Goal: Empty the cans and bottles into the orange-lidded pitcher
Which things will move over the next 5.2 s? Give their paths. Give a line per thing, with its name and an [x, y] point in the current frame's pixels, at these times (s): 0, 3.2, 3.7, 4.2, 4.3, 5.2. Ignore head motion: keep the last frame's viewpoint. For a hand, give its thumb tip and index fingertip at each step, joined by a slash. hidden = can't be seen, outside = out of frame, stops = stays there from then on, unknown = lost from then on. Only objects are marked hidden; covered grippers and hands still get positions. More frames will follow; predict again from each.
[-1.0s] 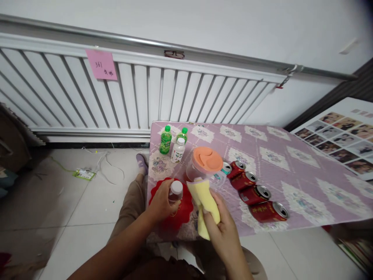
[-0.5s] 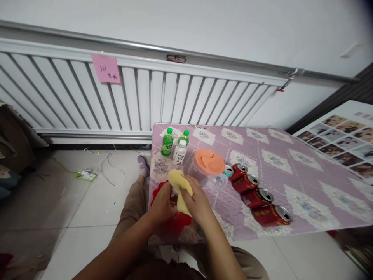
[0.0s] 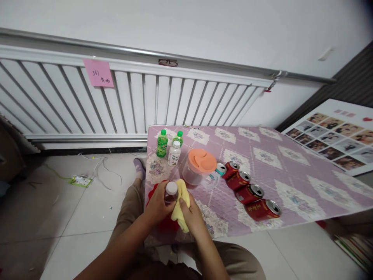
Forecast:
yellow cloth: [181, 205] [174, 204] [170, 187] [176, 194] [177, 194] [175, 200]
right hand: [181, 197]/[182, 187] [179, 215]/[174, 201] [174, 196]/[171, 181] [175, 194]/[181, 181] [176, 194]/[181, 181] [175, 197]/[180, 187]

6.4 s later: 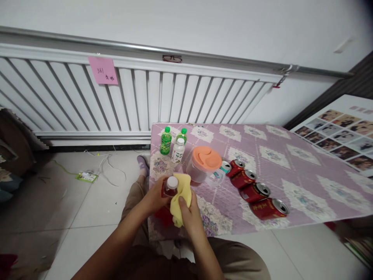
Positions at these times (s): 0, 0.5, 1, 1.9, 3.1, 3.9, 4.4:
yellow cloth: [181, 198] [178, 201] [178, 197] [178, 202] hidden [187, 218] [225, 209]

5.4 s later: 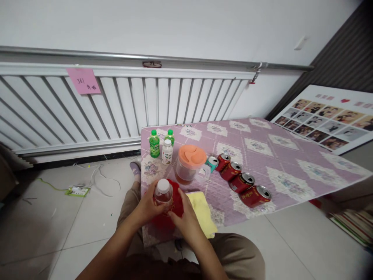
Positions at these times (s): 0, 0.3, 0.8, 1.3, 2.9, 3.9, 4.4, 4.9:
white-capped bottle of dark drink: [163, 196] [175, 205] [228, 190] [225, 183] [224, 173] stops
left hand: [167, 203]/[163, 181] [172, 215]/[171, 185] [168, 202]/[167, 191] [169, 202]/[167, 194] [167, 202]/[166, 194] [153, 216]/[152, 204] [161, 169]/[157, 160] unknown
right hand: [171, 211]/[178, 188] [171, 218]/[176, 194] [221, 192]/[230, 187] [218, 188]/[226, 183] [220, 182]/[227, 178] [223, 194]/[221, 193] [216, 193]/[214, 193] [215, 191]/[213, 193]

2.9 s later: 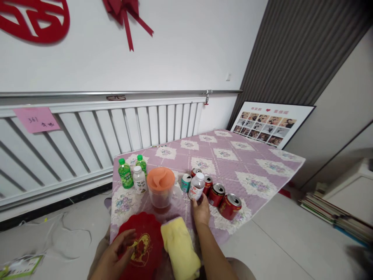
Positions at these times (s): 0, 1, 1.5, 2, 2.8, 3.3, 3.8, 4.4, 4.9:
clear bottle with white label: [139, 180] [139, 180] [139, 180] [137, 182] [133, 184] [132, 229] [136, 231] [132, 232] [132, 233]
white bottle cap: [138, 169] [138, 169] [138, 169] [134, 169] [128, 171] [128, 214] [134, 217] [130, 220] [132, 219]
left hand: [134, 244]/[135, 232] [112, 273]/[115, 253] [126, 201]/[123, 191] unknown
right hand: [194, 198]/[200, 193] [197, 211]/[197, 210] [191, 212]/[190, 213] [190, 211]/[189, 213] [190, 211]/[190, 212] [188, 211]/[189, 213] [156, 219]/[161, 210] [121, 226]/[133, 206] [121, 227]/[136, 203]

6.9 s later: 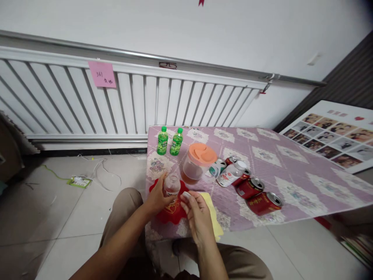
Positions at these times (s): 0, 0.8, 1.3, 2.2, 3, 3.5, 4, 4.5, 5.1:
yellow cloth: [212, 215] [212, 215] [212, 215] [212, 215] [212, 215] [212, 215] [205, 211] [223, 200] [208, 207]
white bottle cap: [185, 197] [176, 211] [156, 196] hidden hidden hidden hidden hidden hidden
left hand: [174, 196]/[166, 172] [174, 217]/[176, 203] [157, 200]/[155, 185] [152, 176]/[159, 170] [172, 196]/[164, 171] [175, 194]/[169, 177] stops
right hand: [191, 194]/[189, 193] [173, 210]/[177, 210] [167, 209]/[167, 206] [148, 240]/[146, 236] [140, 265]/[139, 251] [159, 256]/[155, 250] [203, 225]/[203, 212] [229, 212]/[228, 201] [219, 220]/[212, 204]

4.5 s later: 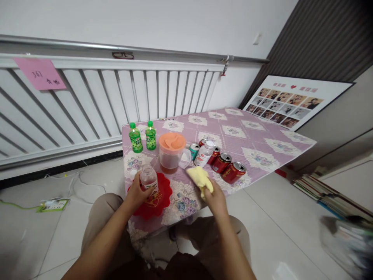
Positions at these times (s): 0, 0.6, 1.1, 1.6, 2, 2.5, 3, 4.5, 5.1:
yellow cloth: [200, 179] [186, 189] [190, 187] [190, 191] [193, 191] stops
orange-lidded pitcher: [171, 152] [171, 152] [171, 152] [171, 152] [171, 152] [171, 148] [183, 154] [178, 166] [180, 165]
right hand: [205, 187]/[203, 178] [195, 197]/[188, 185] [189, 193]/[190, 183] [189, 180]/[192, 171] [185, 153]/[184, 156] [181, 141]/[184, 150] [194, 136]/[200, 147] [170, 147]/[185, 151] [173, 148]/[185, 152]

